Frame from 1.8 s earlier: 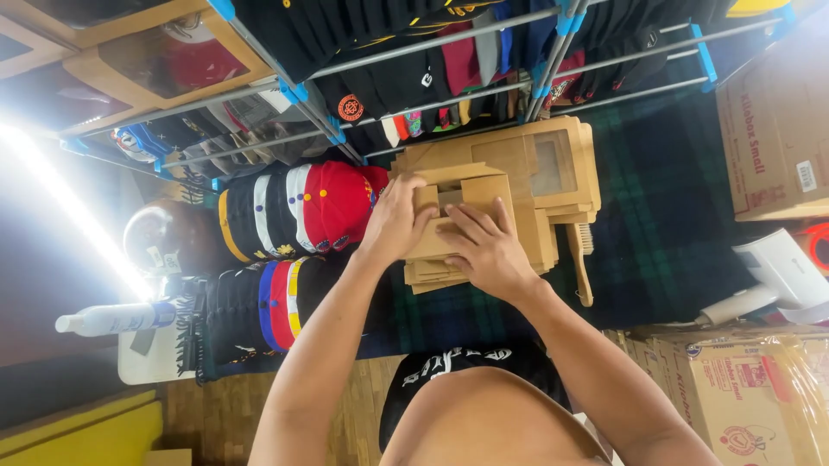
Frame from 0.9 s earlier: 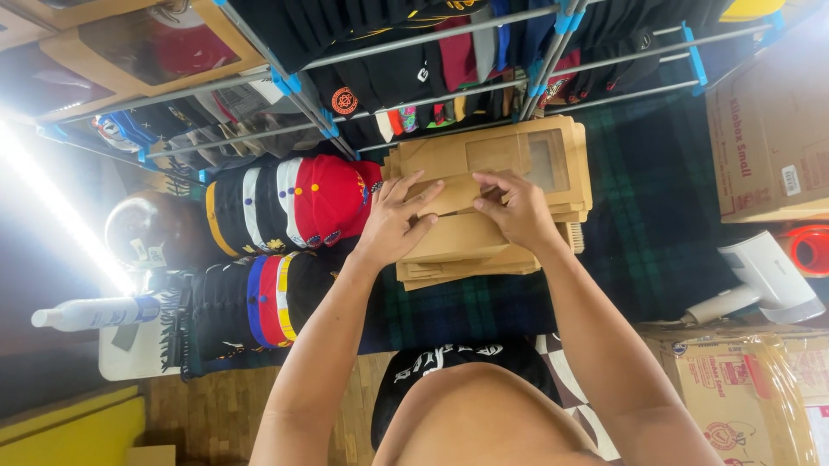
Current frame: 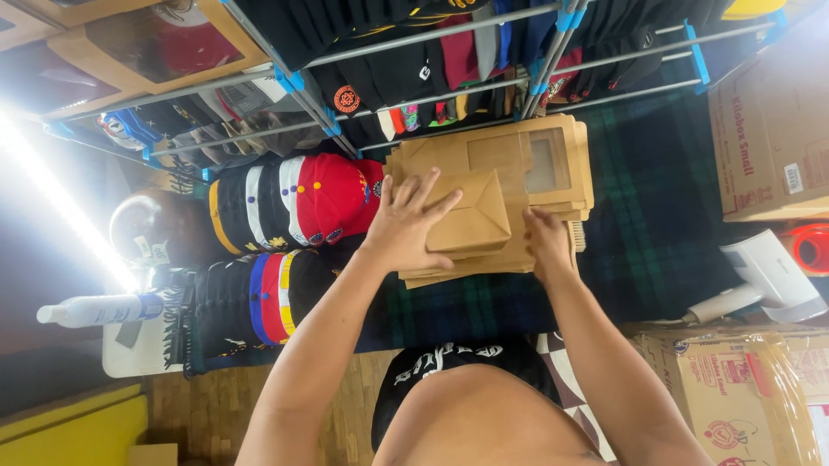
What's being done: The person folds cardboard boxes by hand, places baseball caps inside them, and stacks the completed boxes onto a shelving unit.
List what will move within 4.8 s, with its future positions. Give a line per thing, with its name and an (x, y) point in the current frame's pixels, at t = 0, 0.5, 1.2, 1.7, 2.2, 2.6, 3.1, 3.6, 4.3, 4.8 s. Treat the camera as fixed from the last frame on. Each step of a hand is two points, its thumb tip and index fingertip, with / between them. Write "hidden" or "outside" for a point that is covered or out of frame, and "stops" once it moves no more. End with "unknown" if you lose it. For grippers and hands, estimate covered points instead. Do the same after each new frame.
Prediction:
kraft cardboard window box: (456, 214) (454, 182) (455, 226) (448, 224) (451, 210) (455, 202) (457, 194) (455, 215) (437, 188) (438, 228)
black cap with gold lettering: (312, 282) (312, 282) (312, 282) (312, 282) (312, 282) (312, 282) (312, 283) (317, 293) (345, 291) (422, 185)
left hand: (453, 272)/(462, 193) (397, 243)/(395, 237) (420, 224)/(409, 212) (379, 205)/(378, 194) (400, 208)/(389, 168) (407, 225)/(386, 171) (335, 301)/(286, 288) (326, 285)/(306, 290) (253, 214)/(332, 202) (390, 219)/(394, 178)
right hand: (527, 214)/(532, 214) (530, 196)/(515, 192) (502, 192)/(505, 184) (496, 187)/(509, 181) (500, 192)/(504, 170) (505, 193)/(485, 164) (502, 186)/(497, 152) (480, 187)/(480, 166) (446, 280)/(425, 277) (498, 214)/(498, 194)

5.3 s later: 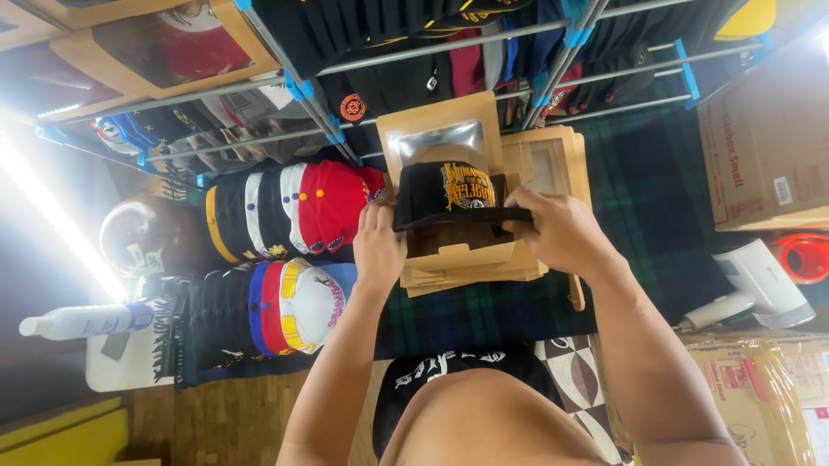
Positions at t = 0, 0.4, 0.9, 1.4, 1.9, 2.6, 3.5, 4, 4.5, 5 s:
kraft cardboard window box: (449, 239) (460, 236) (450, 198) (455, 212) (463, 208) (455, 222) (462, 216) (466, 225) (470, 221) (474, 225)
black cap with gold lettering: (452, 197) (461, 191) (455, 217) (467, 222) stops
left hand: (394, 228)/(394, 214) (402, 226)/(389, 206) (410, 241)/(420, 224) (402, 245)/(387, 216) (440, 240)/(427, 214) (409, 248)/(364, 210) (419, 242)/(414, 217) (429, 258)/(433, 241) (461, 258)/(463, 245) (462, 258)/(463, 247)
right hand: (510, 226)/(509, 210) (510, 209)/(509, 202) (498, 223)/(477, 213) (499, 206)/(510, 197) (501, 200)/(508, 181) (502, 229)/(501, 205) (500, 234)/(498, 222) (504, 258)/(498, 241) stops

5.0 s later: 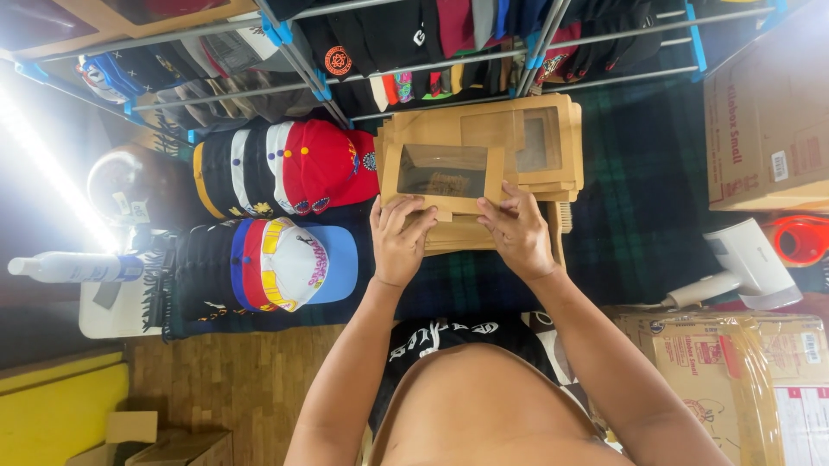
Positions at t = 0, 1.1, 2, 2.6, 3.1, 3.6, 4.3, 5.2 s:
kraft cardboard window box: (443, 179) (442, 183) (418, 211) outside outside hidden hidden hidden
black cap with gold lettering: (444, 180) (444, 180) (410, 205) outside outside hidden hidden hidden
kraft cardboard window box: (503, 133) (503, 133) (503, 133) (503, 133) (503, 133) (503, 133) (468, 171) (478, 166)
left hand: (436, 219)/(437, 207) (444, 217)/(427, 213) (369, 255)/(367, 239) outside outside outside (297, 276)/(280, 252) (424, 201)/(403, 192)
right hand: (481, 216)/(478, 201) (482, 224)/(476, 210) (451, 220)/(457, 179) outside outside outside (463, 212)/(501, 190) (522, 195)/(519, 191)

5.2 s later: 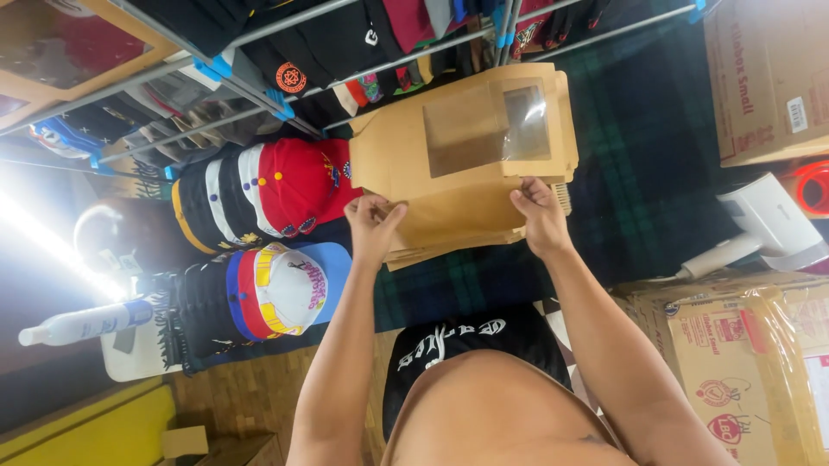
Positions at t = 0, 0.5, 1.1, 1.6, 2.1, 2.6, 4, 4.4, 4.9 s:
kraft cardboard window box: (460, 162) (360, 176) (428, 203) (400, 205) (410, 229) (413, 215) (356, 240) (349, 263) (406, 204)
left hand: (408, 208)/(386, 201) (404, 261)/(405, 242) (430, 265)/(437, 212) (413, 248)/(408, 233) (411, 287)/(408, 236) (399, 262)/(385, 213) (376, 260)/(364, 257) (404, 278)/(390, 276) (445, 216)/(427, 216)
right hand: (512, 187)/(508, 183) (454, 210)/(463, 193) (471, 215)/(469, 149) (426, 219)/(425, 156) (430, 236)/(421, 232) (447, 268)/(450, 250) (390, 239)/(383, 209) (394, 263)/(377, 243) (442, 204)/(432, 194)

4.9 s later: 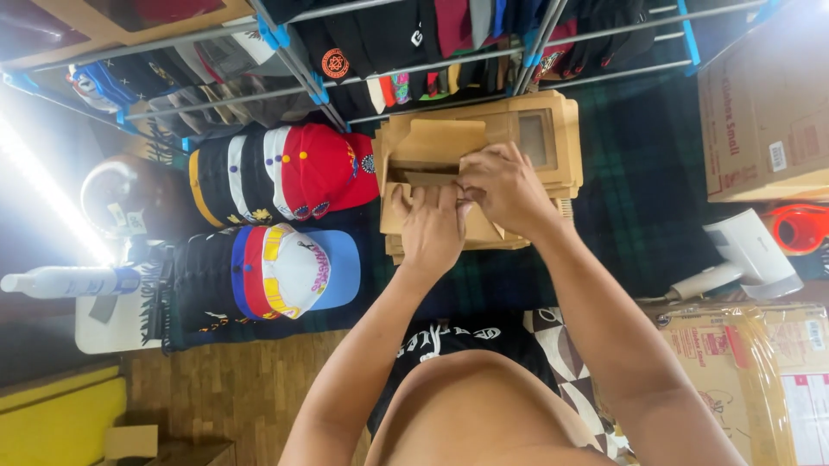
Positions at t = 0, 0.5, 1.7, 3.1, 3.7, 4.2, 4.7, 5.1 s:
kraft cardboard window box: (438, 185) (442, 186) (444, 210) (451, 224) (459, 218) (422, 212) (472, 177) (466, 193)
left hand: (469, 204)/(453, 202) (390, 182)/(401, 149) (426, 199)/(415, 179) (460, 207)/(454, 173) (490, 237)/(447, 170) (402, 221)/(351, 172) (390, 186)/(390, 178) (446, 234)/(430, 197)
right hand: (466, 194)/(460, 183) (451, 215)/(453, 199) (458, 195)/(451, 168) (463, 190)/(463, 188) (505, 172)/(510, 154) (501, 219)/(496, 222) (528, 191)/(530, 193) (469, 197)/(466, 216)

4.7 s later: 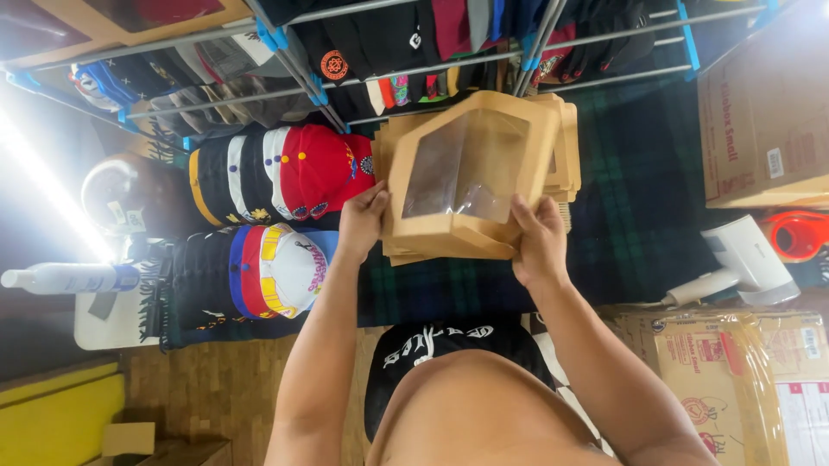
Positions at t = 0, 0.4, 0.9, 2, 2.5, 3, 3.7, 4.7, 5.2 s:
kraft cardboard window box: (464, 181) (455, 197) (431, 185) (437, 210) (443, 192) (416, 222) (454, 194) (432, 185) (432, 185)
white and yellow cap with light blue brim: (294, 271) (294, 271) (294, 271) (294, 271) (294, 271) (294, 271) (291, 269) (317, 299) (562, 241)
left hand: (383, 190)/(383, 182) (435, 238)/(420, 201) (377, 177)/(364, 189) (403, 196)/(384, 194) (387, 216)/(394, 157) (366, 253)/(364, 192) (269, 288)/(249, 276) (253, 280)/(245, 275) (366, 211)/(389, 154)
right hand: (518, 196)/(521, 198) (456, 202)/(453, 220) (501, 204)/(495, 184) (498, 203)/(501, 198) (496, 201)/(493, 161) (482, 227)/(478, 192) (520, 200)/(518, 187) (387, 300)/(374, 270) (562, 328)/(546, 301)

